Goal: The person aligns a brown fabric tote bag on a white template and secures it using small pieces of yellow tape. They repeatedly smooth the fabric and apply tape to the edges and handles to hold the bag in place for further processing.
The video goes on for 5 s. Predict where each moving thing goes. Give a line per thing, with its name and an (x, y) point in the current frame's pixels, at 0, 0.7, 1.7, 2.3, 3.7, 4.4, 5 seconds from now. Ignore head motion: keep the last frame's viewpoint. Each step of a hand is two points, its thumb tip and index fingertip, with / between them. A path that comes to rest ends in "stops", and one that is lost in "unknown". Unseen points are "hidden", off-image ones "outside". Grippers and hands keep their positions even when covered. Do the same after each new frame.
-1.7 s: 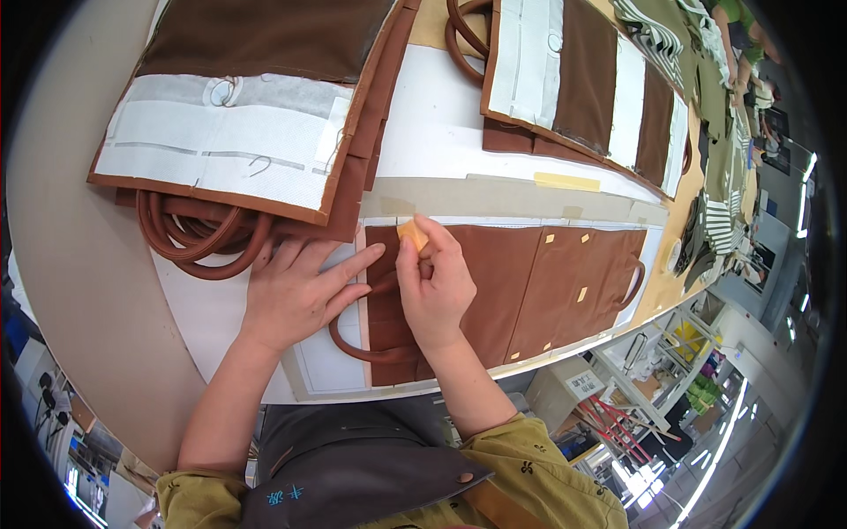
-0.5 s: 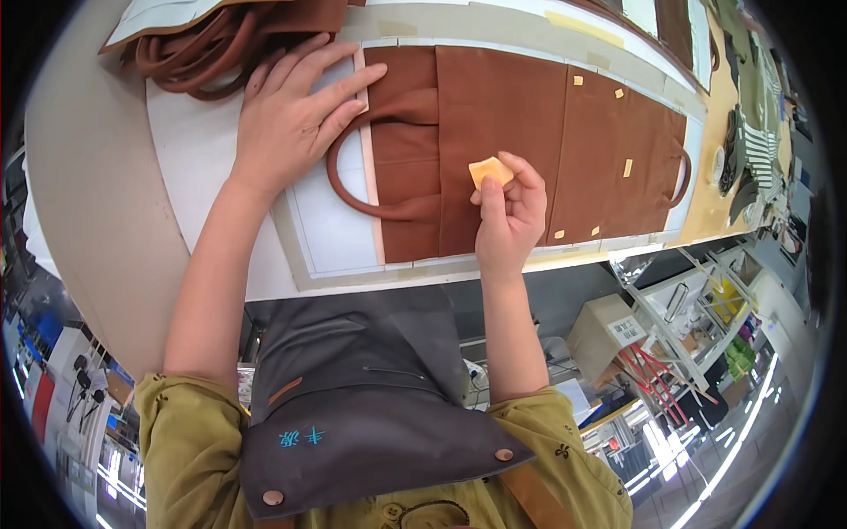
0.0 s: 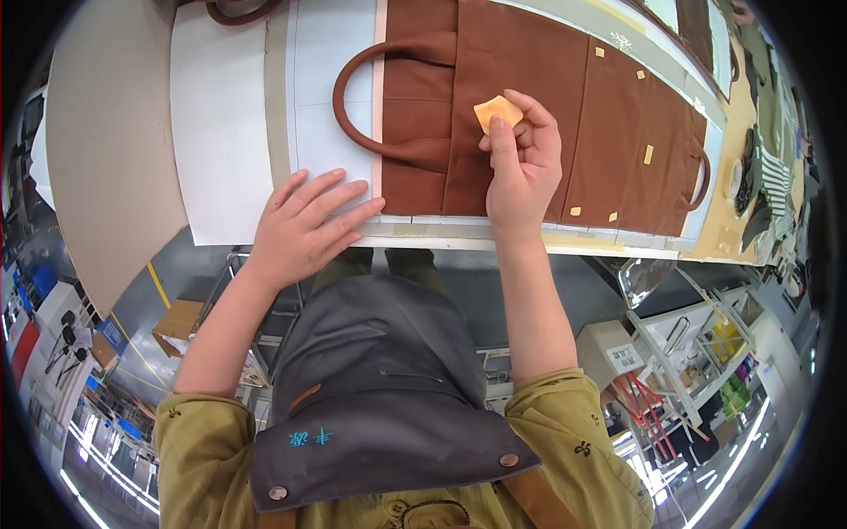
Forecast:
yellow tailor's chalk: (498, 114) (478, 179) (466, 179) (466, 179) (459, 177) (434, 227) (433, 225)
left hand: (354, 232)/(375, 201) (366, 243)/(397, 213) (367, 253)/(403, 201) (365, 264)/(388, 219) (374, 260)/(391, 202) stops
right hand: (493, 121)/(506, 94) (473, 188)/(492, 153) (458, 189)/(477, 155) (459, 189)/(476, 157) (450, 187)/(467, 158) (425, 233)/(439, 212) (423, 230)/(438, 211)

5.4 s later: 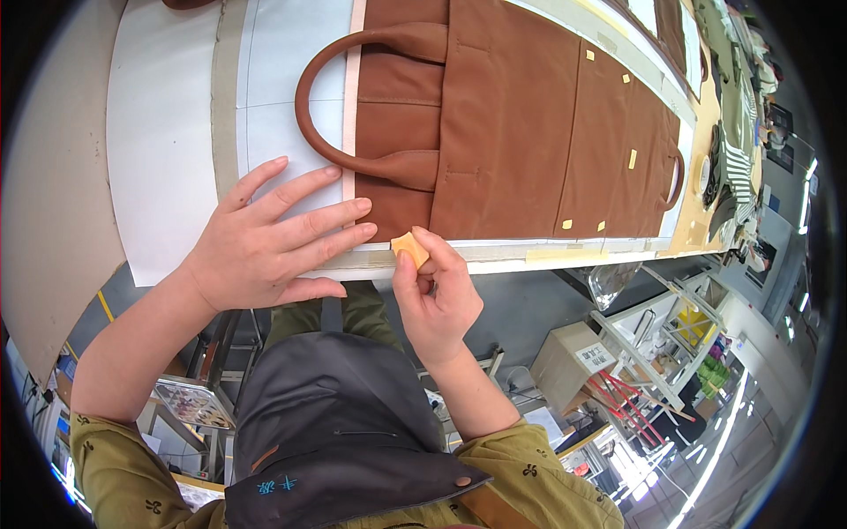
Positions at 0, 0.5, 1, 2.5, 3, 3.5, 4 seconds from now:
yellow tailor's chalk: (410, 249) (418, 248) (436, 255) (641, 108) (646, 111) stops
right hand: (397, 255)/(415, 232) (406, 258)/(427, 229) (431, 265)/(446, 228) (635, 106)/(636, 95) (640, 107)/(640, 100) (639, 115)/(638, 110) (641, 112)/(639, 108)

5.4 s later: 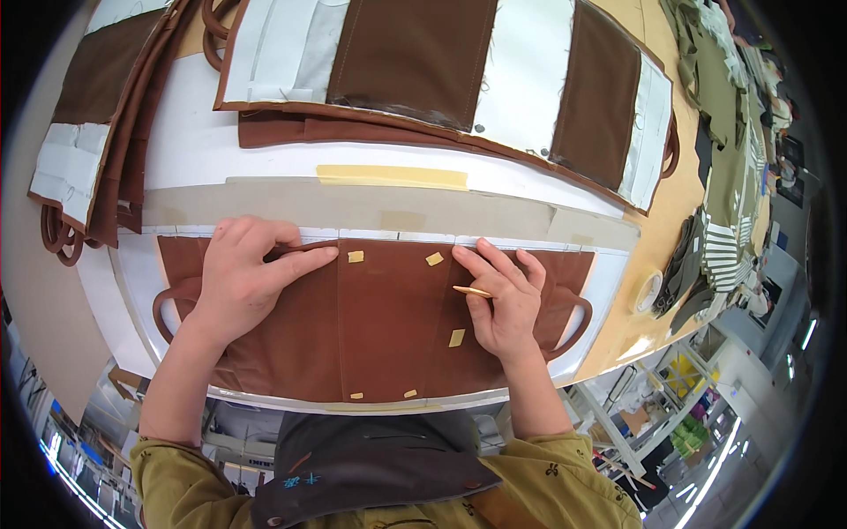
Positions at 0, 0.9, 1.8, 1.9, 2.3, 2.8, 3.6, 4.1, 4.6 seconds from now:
left hand: (292, 263)/(323, 255) (293, 266)/(327, 254) (288, 267)/(323, 252) (287, 268)/(322, 253) (287, 268)/(323, 254) (293, 268)/(327, 255) (313, 296)/(342, 269) (303, 290)/(333, 268) (310, 291)/(340, 267)
right hand: (467, 284)/(473, 290) (467, 284)/(473, 290) (471, 284)/(474, 267) (472, 283)/(474, 267) (476, 283)/(481, 276) (481, 281)/(485, 279) (479, 280)/(485, 281) (469, 281)/(472, 265) (474, 279)/(474, 260)

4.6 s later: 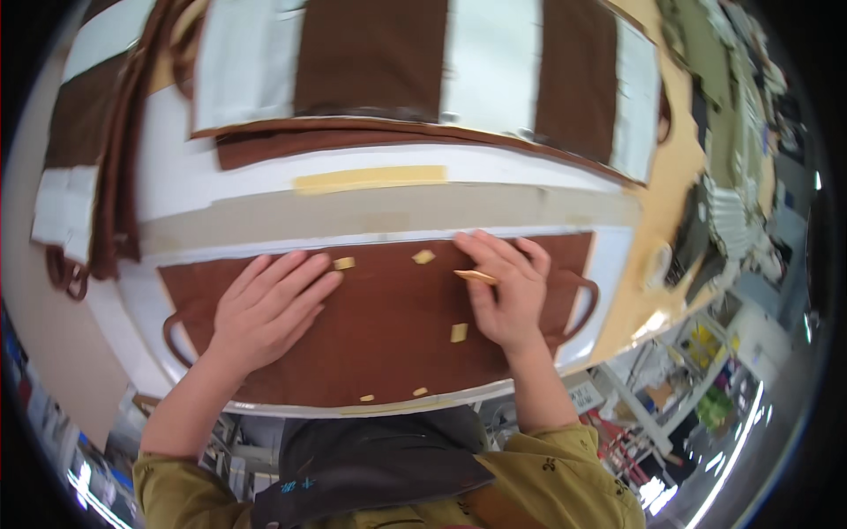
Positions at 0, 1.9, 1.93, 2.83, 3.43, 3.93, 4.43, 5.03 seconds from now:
yellow tailor's chalk: (475, 276) (407, 302) (406, 303) (400, 309) (413, 308) (423, 304) (428, 303) (417, 278)
right hand: (469, 272)/(467, 253) (402, 301)/(406, 297) (401, 301)/(406, 297) (391, 308)/(401, 304) (403, 306)/(410, 302) (414, 304)/(419, 297) (419, 307)/(425, 296) (403, 281)/(417, 264)

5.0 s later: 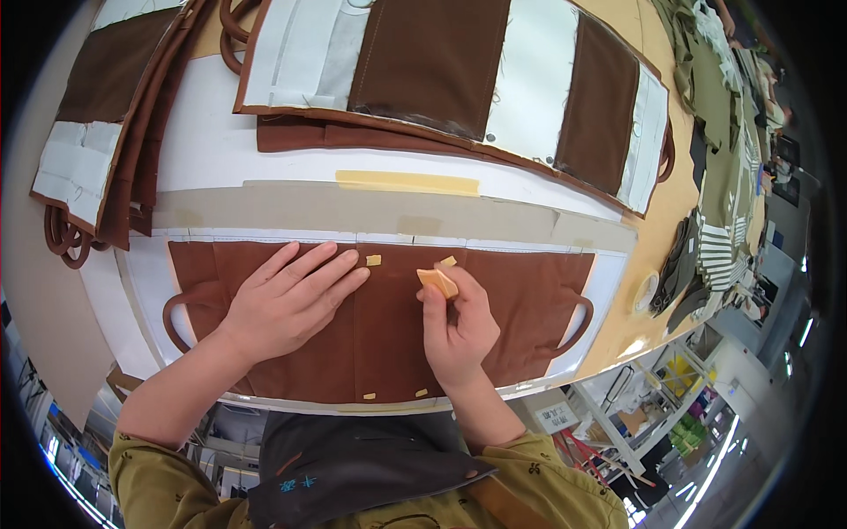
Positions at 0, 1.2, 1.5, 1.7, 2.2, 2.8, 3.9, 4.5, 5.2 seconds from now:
yellow tailor's chalk: (437, 282) (432, 257) (432, 258) (434, 260) (437, 259) (435, 259) (444, 257) (470, 351) (464, 342)
right hand: (422, 284)/(438, 269) (419, 265)/(438, 241) (418, 265)/(437, 241) (421, 266)/(441, 242) (422, 263)/(443, 241) (421, 266)/(444, 244) (428, 263)/(455, 241) (458, 356)/(482, 337) (455, 349)/(471, 328)

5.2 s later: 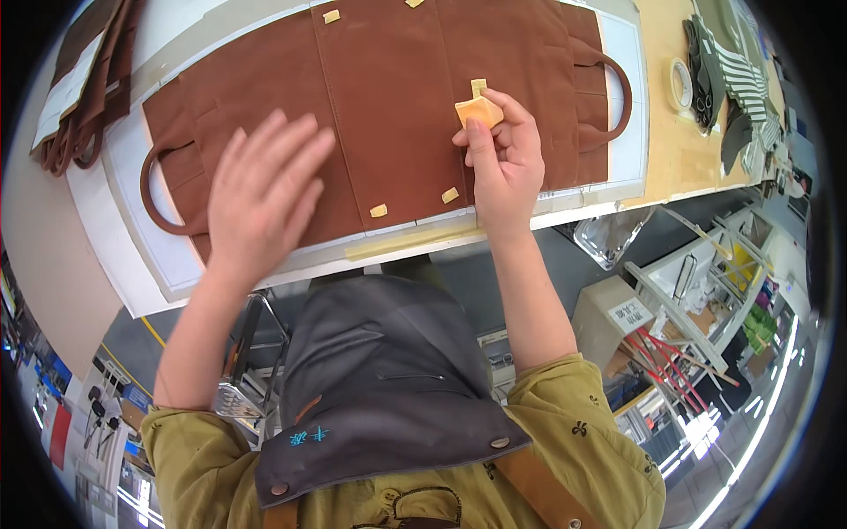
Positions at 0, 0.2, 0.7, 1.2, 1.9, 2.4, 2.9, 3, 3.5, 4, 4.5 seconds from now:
yellow tailor's chalk: (479, 112) (476, 106) (505, 117) (496, 219) stops
left hand: (306, 181)/(328, 137) (327, 240)/(335, 200) (324, 237)/(346, 214) (320, 242)/(343, 220) (323, 250)/(344, 224) (325, 251)/(347, 223) (323, 251)/(346, 226) (321, 251)/(344, 226) (322, 253)/(346, 225) (325, 257)/(343, 226) (321, 253)/(339, 228)
right hand: (471, 124)/(482, 94) (469, 117)/(479, 90) (500, 126)/(505, 96) (488, 216)/(497, 213) (489, 215)/(493, 209) (492, 216)/(494, 210) (492, 216)/(496, 215) (492, 216)/(495, 212) (497, 216)/(505, 211) unknown

